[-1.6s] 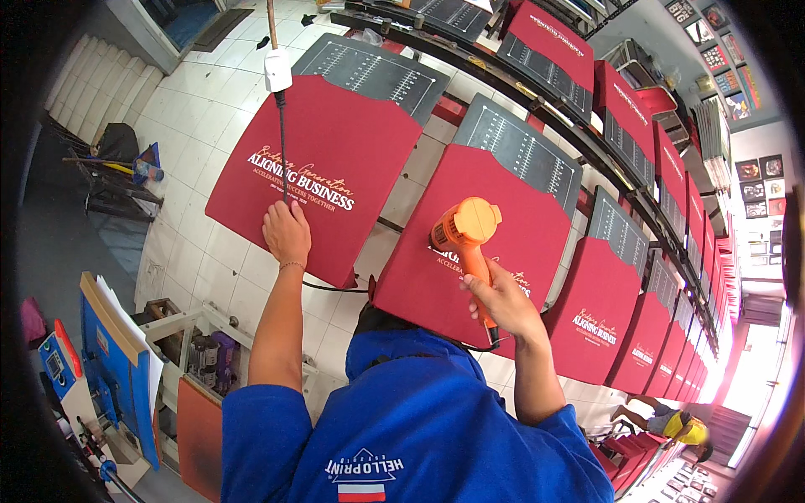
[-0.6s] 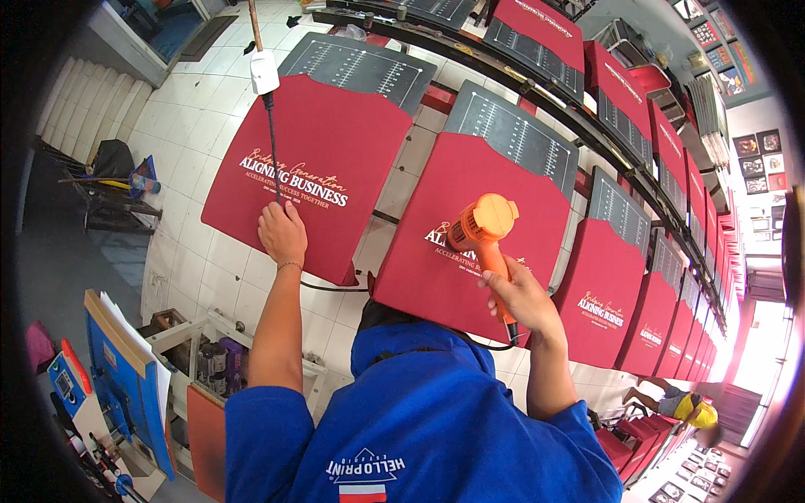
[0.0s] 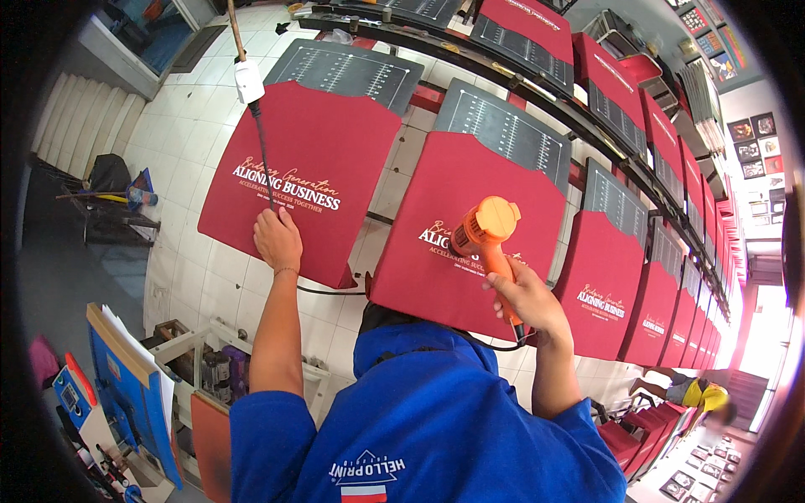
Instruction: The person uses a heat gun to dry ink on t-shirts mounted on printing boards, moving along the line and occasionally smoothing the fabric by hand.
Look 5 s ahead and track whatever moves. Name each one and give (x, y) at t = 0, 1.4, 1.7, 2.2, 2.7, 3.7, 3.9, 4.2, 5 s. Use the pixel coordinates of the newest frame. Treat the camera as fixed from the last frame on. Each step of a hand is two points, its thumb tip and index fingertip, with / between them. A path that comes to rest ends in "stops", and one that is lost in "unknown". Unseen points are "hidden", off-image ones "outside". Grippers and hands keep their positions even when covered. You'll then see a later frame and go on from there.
orange heat gun: (491, 235) (518, 248) (521, 251) (528, 256) (541, 264) (554, 274) (560, 276) (560, 282) (568, 281)
black power cord with white socket: (258, 122) (256, 120) (254, 119) (360, 165) (383, 149) (367, 135) stops
left hand: (282, 209)/(275, 219) (280, 209)/(273, 218) (277, 212)/(272, 222) (380, 281)/(382, 289) (403, 273)/(404, 276) (449, 245)/(456, 214) (458, 221)/(460, 190) (445, 263)/(454, 229) (457, 241)/(461, 210)
right hand: (489, 276)/(488, 267) (514, 286)/(512, 280) (517, 288)/(515, 284) (524, 293)/(518, 292) (530, 297)/(526, 299) (537, 298)/(532, 293) (541, 299)/(536, 294) (544, 303)/(539, 300) (551, 298)/(546, 296)

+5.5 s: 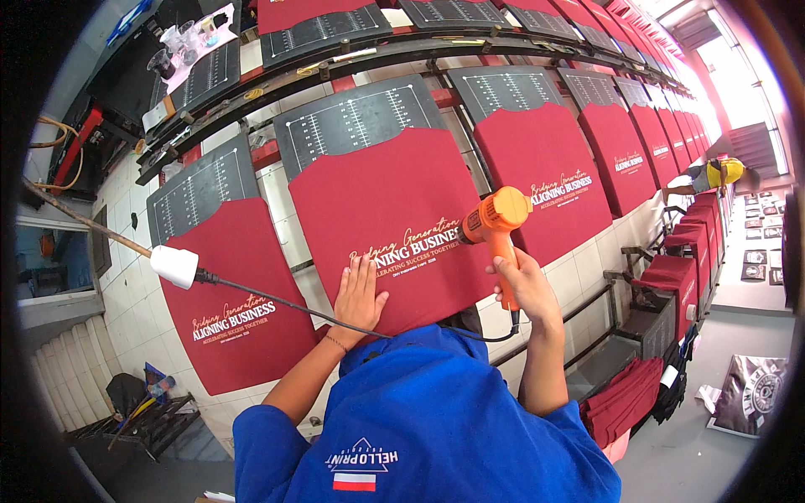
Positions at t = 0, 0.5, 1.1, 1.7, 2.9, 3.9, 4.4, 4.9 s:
orange heat gun: (499, 224) (479, 231) (473, 251) (456, 256) (419, 266) (503, 239) (619, 203) (634, 174)
black power cord with white socket: (219, 280) (219, 280) (219, 280) (219, 280) (219, 280) (276, 298) (523, 223) (503, 206)
left hand: (385, 293)/(369, 261) (374, 231)/(354, 206) (381, 302)/(364, 273) (365, 307)/(346, 279) (218, 310)/(199, 313) (379, 306)/(393, 312) (522, 264)/(519, 268) (507, 259)/(500, 253)
right hand: (496, 257)/(492, 253) (477, 266)/(473, 262) (472, 291)/(469, 284) (460, 296)/(455, 289) (427, 310)/(429, 304) (499, 283)/(494, 273) (614, 239)/(608, 227) (633, 203)/(629, 204)

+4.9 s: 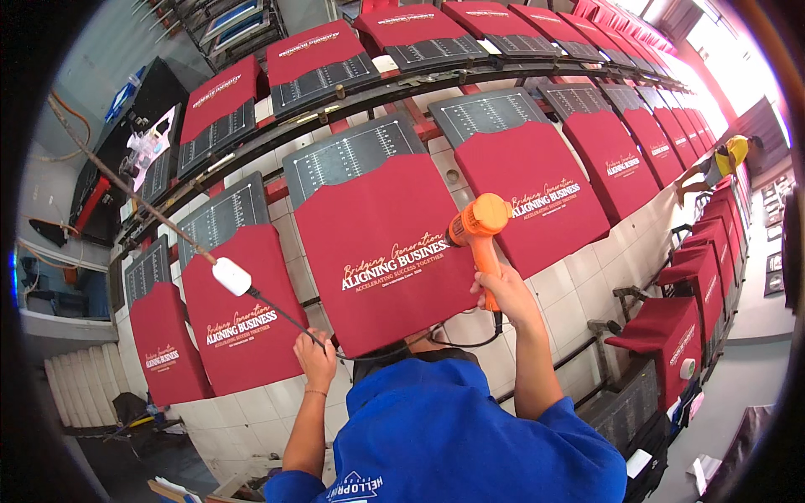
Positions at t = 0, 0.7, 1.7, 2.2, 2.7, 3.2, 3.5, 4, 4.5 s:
orange heat gun: (483, 229) (473, 222) (465, 232) (455, 225) (458, 233) (445, 233) (438, 229) (438, 233) (430, 241)
black power cord with white socket: (263, 299) (250, 298) (249, 301) (247, 304) (246, 305) (263, 282) stops
left hand: (329, 342)/(325, 334) (323, 338)/(320, 330) (325, 338)/(320, 331) (324, 337)/(320, 330) (337, 354)/(334, 357) (357, 344)/(353, 351) (325, 336)/(323, 336) (231, 331)/(216, 338) (239, 325)/(221, 329)
right hand: (478, 273)/(477, 275) (473, 265)/(475, 269) (471, 274)/(473, 276) (460, 269)/(463, 271) (461, 277)/(464, 281) (449, 276)/(453, 280) (441, 274)/(446, 277) (438, 278)/(443, 281) (433, 286)/(437, 287)

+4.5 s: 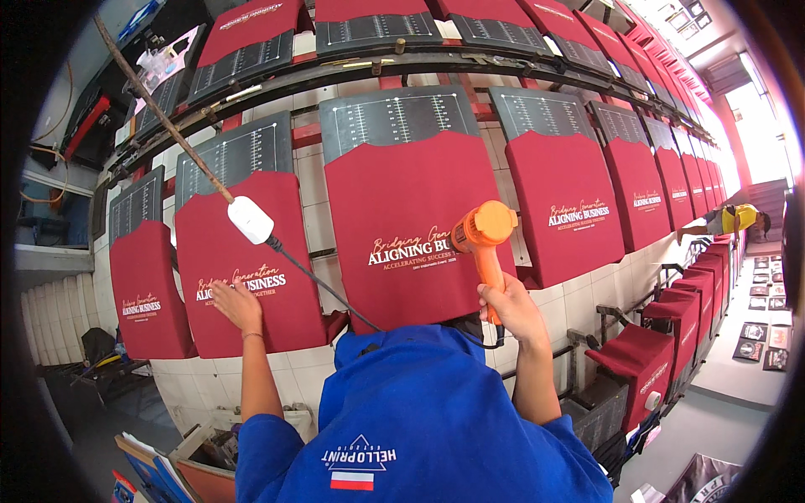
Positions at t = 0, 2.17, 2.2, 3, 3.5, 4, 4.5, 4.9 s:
orange heat gun: (485, 238) (445, 233) (445, 232) (431, 230) (423, 229) (410, 233) (398, 238) (391, 237)
black power cord with white socket: (283, 253) (283, 253) (283, 253) (227, 281) (229, 274) (240, 264) (241, 262) (236, 266)
left hand: (234, 282)/(213, 283) (318, 289)/(299, 274) (321, 292)/(309, 276) (288, 310)/(290, 314) (292, 307)/(292, 312) stops
right hand: (481, 286)/(481, 286) (459, 280)/(460, 282) (459, 281)/(460, 282) (460, 273)/(462, 273) (453, 272)/(455, 270) (442, 276)/(444, 273) (434, 275)/(438, 276) (427, 276)/(431, 273)

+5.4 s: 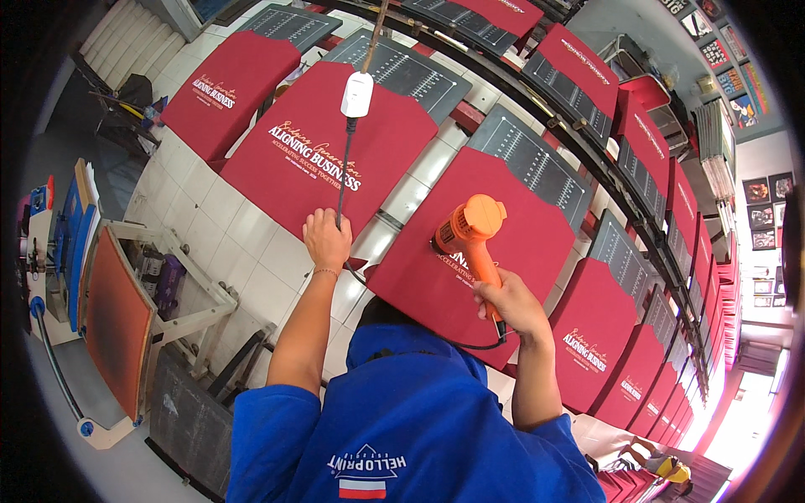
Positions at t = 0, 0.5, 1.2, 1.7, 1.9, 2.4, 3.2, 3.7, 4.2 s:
orange heat gun: (474, 231) (469, 228) (466, 226) (472, 232) (489, 263) (499, 277) (508, 285) (515, 291) (528, 300)
right hand: (474, 283)/(477, 287) (469, 281)/(470, 281) (465, 279)/(466, 280) (468, 287)/(469, 286) (485, 312)/(484, 312) (488, 326)/(488, 327) (496, 332)/(496, 332) (503, 338)/(502, 337) (510, 343)/(508, 342)

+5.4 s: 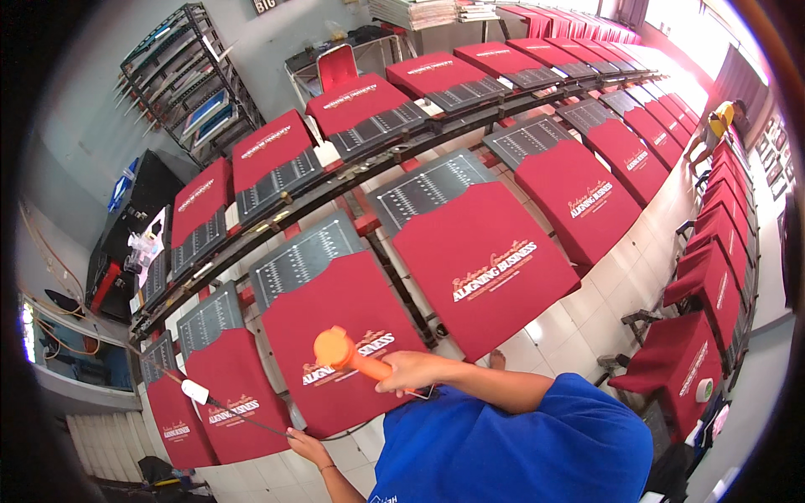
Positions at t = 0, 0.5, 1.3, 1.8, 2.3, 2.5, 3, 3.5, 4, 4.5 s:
orange heat gun: (345, 353) (493, 262) (463, 264) (461, 268) (458, 272) (458, 267) (466, 263) (473, 259) (480, 252) (487, 246)
black power cord with white socket: (223, 407) (364, 346) (340, 306) (338, 316) stops
left hand: (287, 428)/(298, 431) (453, 357)/(465, 370) (399, 346)/(411, 337) (318, 377)/(301, 389) (315, 373)/(297, 384) (337, 362)/(316, 370) (342, 382)/(322, 390) (359, 374)/(334, 377) (346, 358)/(323, 362) (319, 376)/(299, 384)
right hand: (377, 390)/(383, 382) (527, 299)/(523, 294) (503, 291)/(498, 291) (501, 297)/(495, 296) (499, 301)/(496, 299) (497, 299)/(494, 297) (503, 294)/(501, 292) (509, 290)/(508, 288) (515, 285)/(512, 284) (521, 281)/(520, 279)

